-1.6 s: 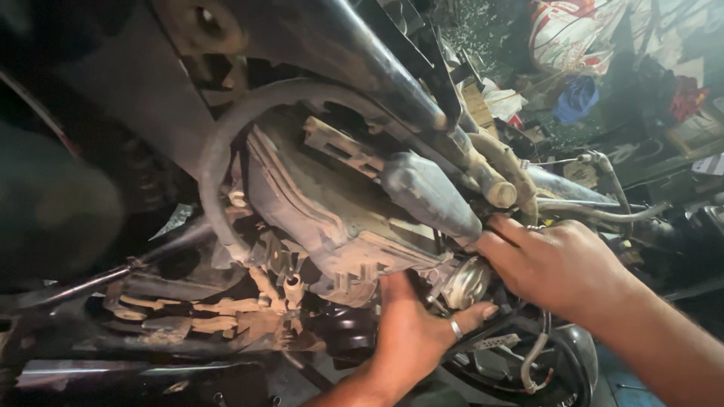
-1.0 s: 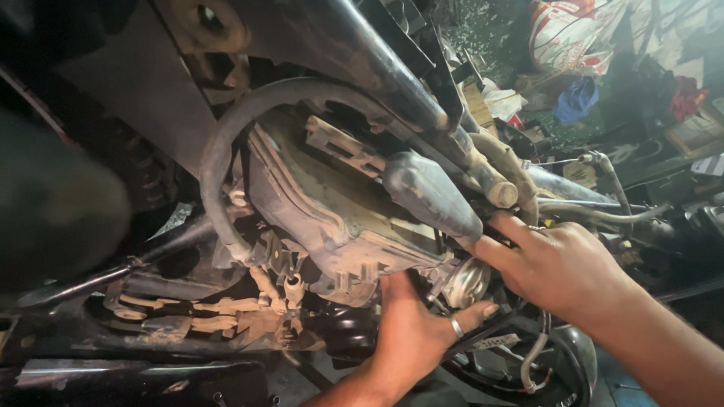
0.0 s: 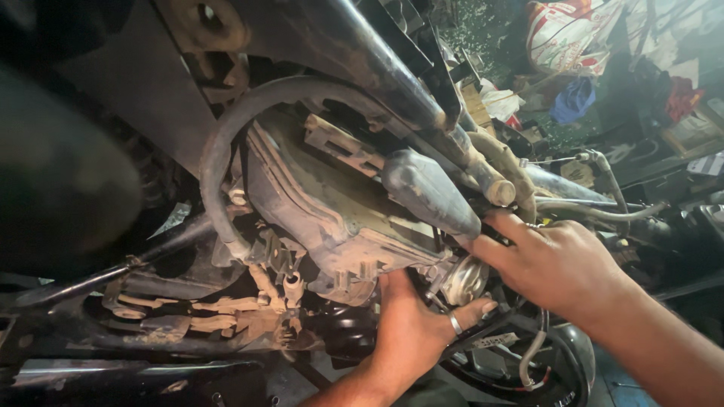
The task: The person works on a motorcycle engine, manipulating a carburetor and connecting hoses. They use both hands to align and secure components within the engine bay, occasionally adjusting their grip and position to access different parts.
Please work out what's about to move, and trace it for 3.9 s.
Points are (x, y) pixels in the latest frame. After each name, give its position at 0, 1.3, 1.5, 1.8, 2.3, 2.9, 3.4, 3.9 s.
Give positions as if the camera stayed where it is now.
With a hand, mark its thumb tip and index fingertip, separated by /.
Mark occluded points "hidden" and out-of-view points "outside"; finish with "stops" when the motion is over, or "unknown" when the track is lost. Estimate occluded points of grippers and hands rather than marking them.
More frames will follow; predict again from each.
silver carburetor with intake pipe: (466, 280) (465, 280) (464, 280) (465, 279) (466, 279) (466, 279) (465, 283) (460, 313)
left hand: (485, 306)/(437, 253) (486, 305)/(441, 255) (485, 305)/(441, 257) (487, 307)/(439, 262) (486, 307)/(434, 263) (487, 308)/(432, 263) (482, 309)/(432, 262) (472, 337)/(431, 277)
right hand: (498, 267)/(466, 238) (500, 264)/(469, 234) (501, 263)/(468, 235) (500, 261)/(475, 238) (503, 263)/(470, 235) (505, 265)/(468, 237) (569, 330)/(567, 289) (445, 350)/(431, 350)

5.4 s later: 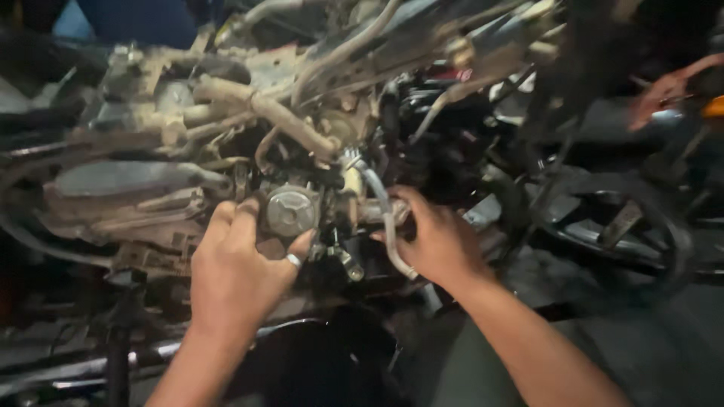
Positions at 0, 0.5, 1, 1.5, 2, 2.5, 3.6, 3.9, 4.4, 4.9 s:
silver carburetor with intake pipe: (310, 214) (298, 225) (297, 220) (316, 215) (306, 215) (286, 205) (291, 190) stops
left hand: (303, 236)/(250, 201) outside outside (174, 156)/(154, 120) (249, 174)/(230, 132) (227, 171)/(238, 158) (237, 166)/(267, 144) (244, 162)/(260, 143) (244, 165)/(265, 143) (271, 137)/(250, 125)
right hand: (381, 237)/(397, 196) (381, 232)/(395, 193) (371, 237)/(385, 191) (370, 233)/(384, 192) (360, 231)/(378, 198) (353, 229)/(352, 197) (341, 226)/(343, 204) (343, 226)/(344, 203) (340, 216)/(344, 198) (343, 217)/(346, 201)

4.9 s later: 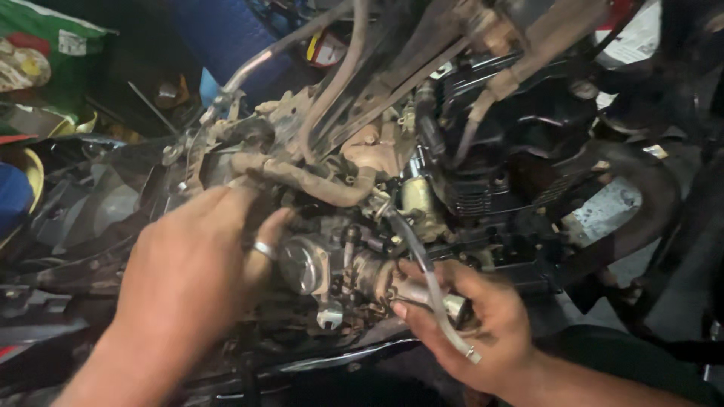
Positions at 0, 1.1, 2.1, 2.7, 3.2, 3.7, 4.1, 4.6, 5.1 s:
silver carburetor with intake pipe: (333, 271) (326, 289) (328, 286) (329, 291) (328, 287) (329, 293) stops
left hand: (284, 222)/(259, 209) (279, 248)/(267, 237) (299, 233)/(299, 251) (300, 239)/(289, 241) (292, 238)/(278, 230) (302, 238)/(284, 227) (314, 231)/(288, 230) (317, 239)/(296, 238) (308, 233)/(296, 218)
right hand: (405, 308)/(410, 280) (412, 341)/(393, 289) (423, 358)/(384, 316) (419, 368)/(386, 322) (418, 368)/(386, 325) (421, 370)/(395, 333) (418, 371)/(390, 331) (418, 369)/(387, 327) (421, 369)/(384, 312)

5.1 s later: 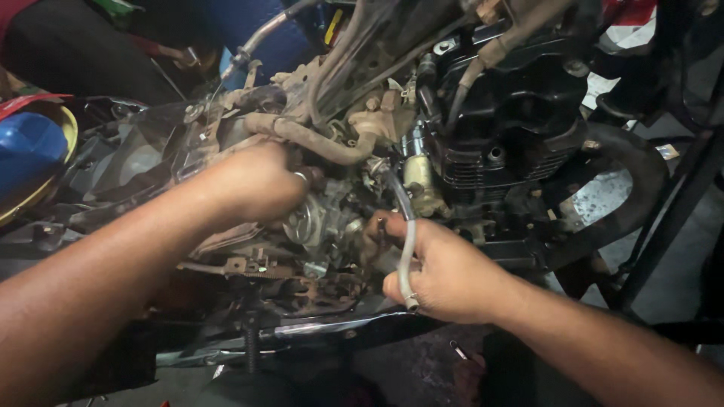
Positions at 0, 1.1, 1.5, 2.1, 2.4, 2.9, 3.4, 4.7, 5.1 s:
left hand: (310, 179)/(301, 169) (269, 191)/(280, 163) (270, 182)/(280, 171) (289, 191)/(287, 188) (295, 193)/(292, 188) (287, 202)/(288, 198) (290, 196)/(292, 196) (303, 189)/(314, 173) (307, 182)/(289, 185)
right hand: (394, 289)/(369, 247) (393, 284)/(378, 228) (390, 285)/(360, 251) (390, 282)/(380, 219) (394, 288)/(391, 221) (387, 286)/(372, 232) (391, 286)/(371, 255) stops

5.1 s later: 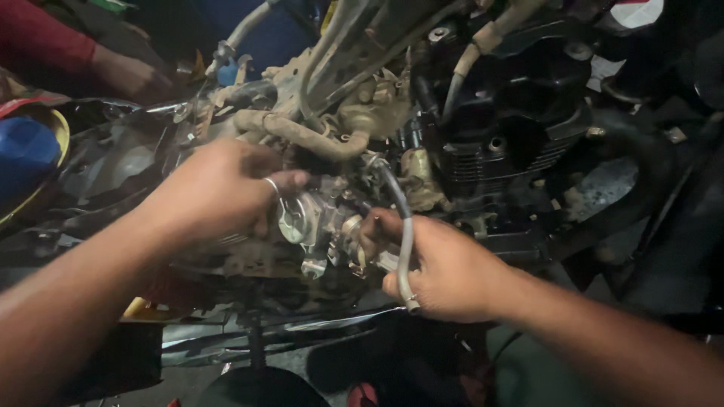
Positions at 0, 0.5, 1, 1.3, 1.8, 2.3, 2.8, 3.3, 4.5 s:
silver carburetor with intake pipe: (320, 225) (324, 224) (323, 225) (324, 224) (326, 225) (331, 227) (336, 227) (332, 233) (330, 228)
left hand: (302, 178)/(283, 182) (308, 182)/(280, 177) (304, 180)/(274, 176) (306, 175)/(289, 173) (313, 175)/(302, 172) (319, 182)/(300, 183) (316, 182)/(296, 178) (316, 186)/(294, 178) (313, 178)/(292, 181)
right hand: (391, 287)/(369, 254) (397, 286)/(370, 250) (408, 283)/(384, 223) (403, 279)/(376, 221) (404, 279)/(378, 224) (410, 279)/(386, 227) (410, 264)/(389, 234) (411, 272)/(385, 243) (415, 278)/(380, 232)

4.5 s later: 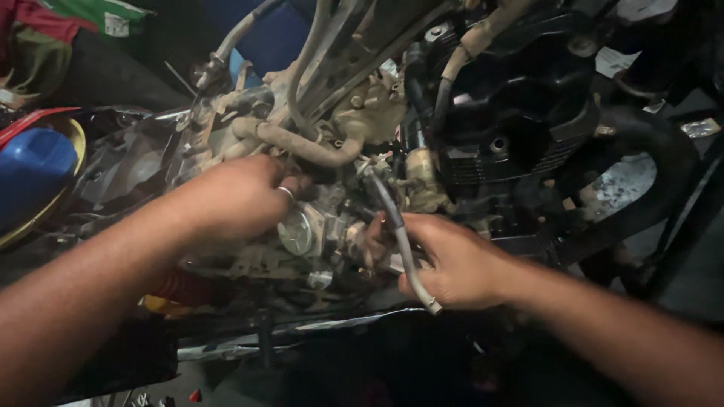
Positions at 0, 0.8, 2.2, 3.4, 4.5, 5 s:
silver carburetor with intake pipe: (321, 235) (327, 235) (286, 253) (303, 232) (303, 236) (310, 232)
left hand: (305, 186)/(286, 188) (315, 187)/(290, 202) (324, 262)/(341, 231) (321, 258)/(336, 239) (319, 259)/(333, 232) (327, 254)/(342, 242)
right hand: (407, 287)/(372, 239) (402, 286)/(368, 246) (261, 271)/(245, 261) (258, 216)/(260, 202) (263, 211)/(261, 197) (269, 214)/(262, 195)

